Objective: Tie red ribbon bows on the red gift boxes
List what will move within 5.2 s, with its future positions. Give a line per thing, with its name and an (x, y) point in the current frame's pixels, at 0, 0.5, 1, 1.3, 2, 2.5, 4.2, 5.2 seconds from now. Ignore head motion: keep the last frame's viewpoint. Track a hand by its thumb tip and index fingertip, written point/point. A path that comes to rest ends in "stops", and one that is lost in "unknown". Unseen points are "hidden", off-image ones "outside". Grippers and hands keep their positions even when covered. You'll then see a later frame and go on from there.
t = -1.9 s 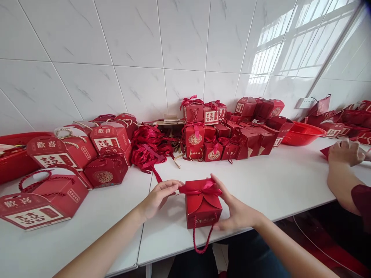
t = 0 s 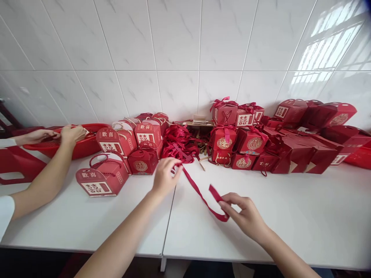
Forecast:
red gift box with gold emblem and rope handle: (143, 161) (146, 161) (211, 198) (218, 209) (223, 212) (225, 211) (223, 212) (223, 216)
red satin ribbon: (201, 196) (224, 223) (272, 277) (273, 270) (278, 277) (282, 277) hidden (250, 238)
left hand: (182, 169)/(181, 164) (155, 163)/(142, 155) (202, 215)/(205, 172) (206, 218)/(209, 174) (221, 201)/(223, 196) (207, 201)/(219, 188) (207, 195)/(206, 187) (201, 187)/(198, 180)

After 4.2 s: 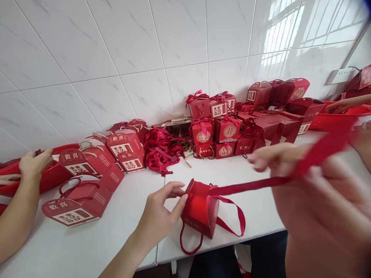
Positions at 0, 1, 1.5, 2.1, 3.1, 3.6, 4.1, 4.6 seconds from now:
red gift box with gold emblem and rope handle: (201, 208) (200, 213) (205, 217) (209, 213) stops
red satin ribbon: hidden (226, 227) (227, 223) (201, 202) (216, 197) (213, 201) (206, 204) (200, 198)
left hand: (186, 196)/(185, 187) (179, 190)/(176, 183) (182, 196)/(179, 187) (168, 197)/(163, 206) (190, 198)/(180, 209) (173, 205)/(179, 218) (162, 220)/(168, 211) (184, 223)/(181, 200)

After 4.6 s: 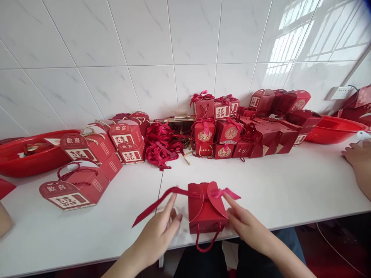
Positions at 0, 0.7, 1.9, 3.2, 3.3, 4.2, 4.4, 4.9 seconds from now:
red satin ribbon: (197, 194) (204, 195) (218, 189) (204, 170) (207, 169) (207, 197) (206, 198) (209, 197)
left hand: (180, 215)/(179, 194) (166, 195)/(164, 200) (192, 146)/(198, 148) (199, 177)/(207, 179) (187, 186)/(191, 182) (195, 199)/(189, 201) (195, 200)/(190, 201) (197, 199)/(187, 208)
right hand: (225, 212)/(219, 195) (249, 187)/(250, 191) (239, 137)/(237, 139) (223, 172)/(207, 170) (235, 175)/(222, 170) (215, 211)/(212, 177) (214, 211)/(205, 184) (226, 193)/(226, 184)

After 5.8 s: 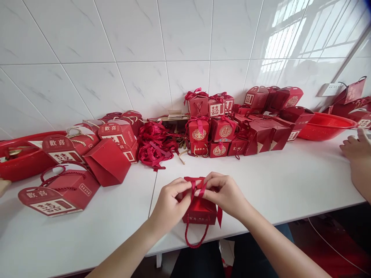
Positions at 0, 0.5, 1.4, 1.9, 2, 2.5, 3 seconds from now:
red gift box with gold emblem and rope handle: (200, 202) (196, 200) (196, 195) (196, 195) (196, 196) (201, 191) (266, 135)
red satin ribbon: (198, 189) (197, 183) (193, 181) (194, 185) (194, 187) (200, 178) (273, 125)
left hand: (192, 190)/(200, 189) (189, 189)/(201, 191) (175, 178)/(178, 181) (181, 180)/(176, 190) (179, 184)/(173, 192) (185, 180)/(182, 190) (194, 187)/(191, 180)
right hand: (196, 191)/(202, 197) (198, 193)/(206, 195) (210, 185)/(212, 189) (213, 185)/(214, 191) (215, 188)/(215, 193) (214, 199)/(222, 181) (255, 150)/(286, 134)

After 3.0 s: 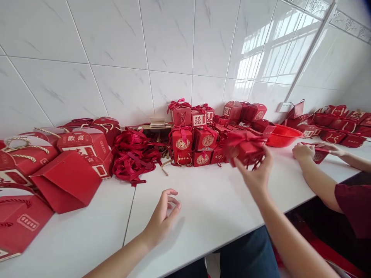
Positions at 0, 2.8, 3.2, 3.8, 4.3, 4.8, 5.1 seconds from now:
red gift box with gold emblem and rope handle: (243, 147) (221, 147) stops
plain red triangular gift box: (68, 181) (68, 181) (66, 186) (188, 195) (183, 186) stops
right hand: (235, 160)/(259, 146) (215, 182)/(215, 174) (216, 182)/(215, 175) (189, 204)/(193, 180) (187, 169)/(190, 173) (190, 171)/(187, 172) (191, 171)/(188, 173)

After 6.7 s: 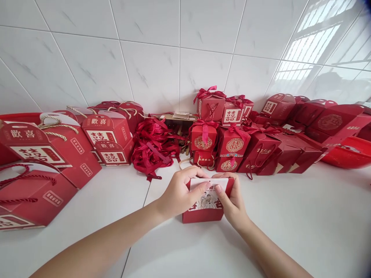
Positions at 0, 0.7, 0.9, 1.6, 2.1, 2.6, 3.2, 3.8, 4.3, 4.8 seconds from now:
plain red triangular gift box: (205, 202) (216, 214) (222, 216) (222, 222) (218, 218) (211, 231) (189, 245) (187, 246) (194, 239) (199, 199)
white illustrated wedding card: (207, 195) (212, 208) (215, 210) (215, 220) (218, 216) (217, 226) (197, 239) (195, 239) (199, 235) (197, 192)
thin tan handle strap: (180, 164) (180, 164) (180, 164) (180, 170) (202, 172) (204, 176) (228, 225) (222, 224) (221, 207) (233, 220)
left hand: (209, 184)/(210, 183) (218, 209)/(215, 209) (221, 226)/(215, 222) (228, 246)/(220, 237) (221, 230)/(220, 230) (215, 218)/(216, 219) (215, 240)/(216, 233) (218, 244)/(219, 236) (216, 218)/(212, 214) (204, 182)/(200, 182)
right hand: (218, 186)/(220, 181) (241, 194)/(223, 194) (220, 172)/(211, 178) (191, 172)/(187, 172) (213, 174)/(212, 175) (221, 170)/(218, 169) (229, 202)/(227, 208) (225, 204)/(220, 212) (225, 192)/(221, 195) (240, 184)/(236, 185)

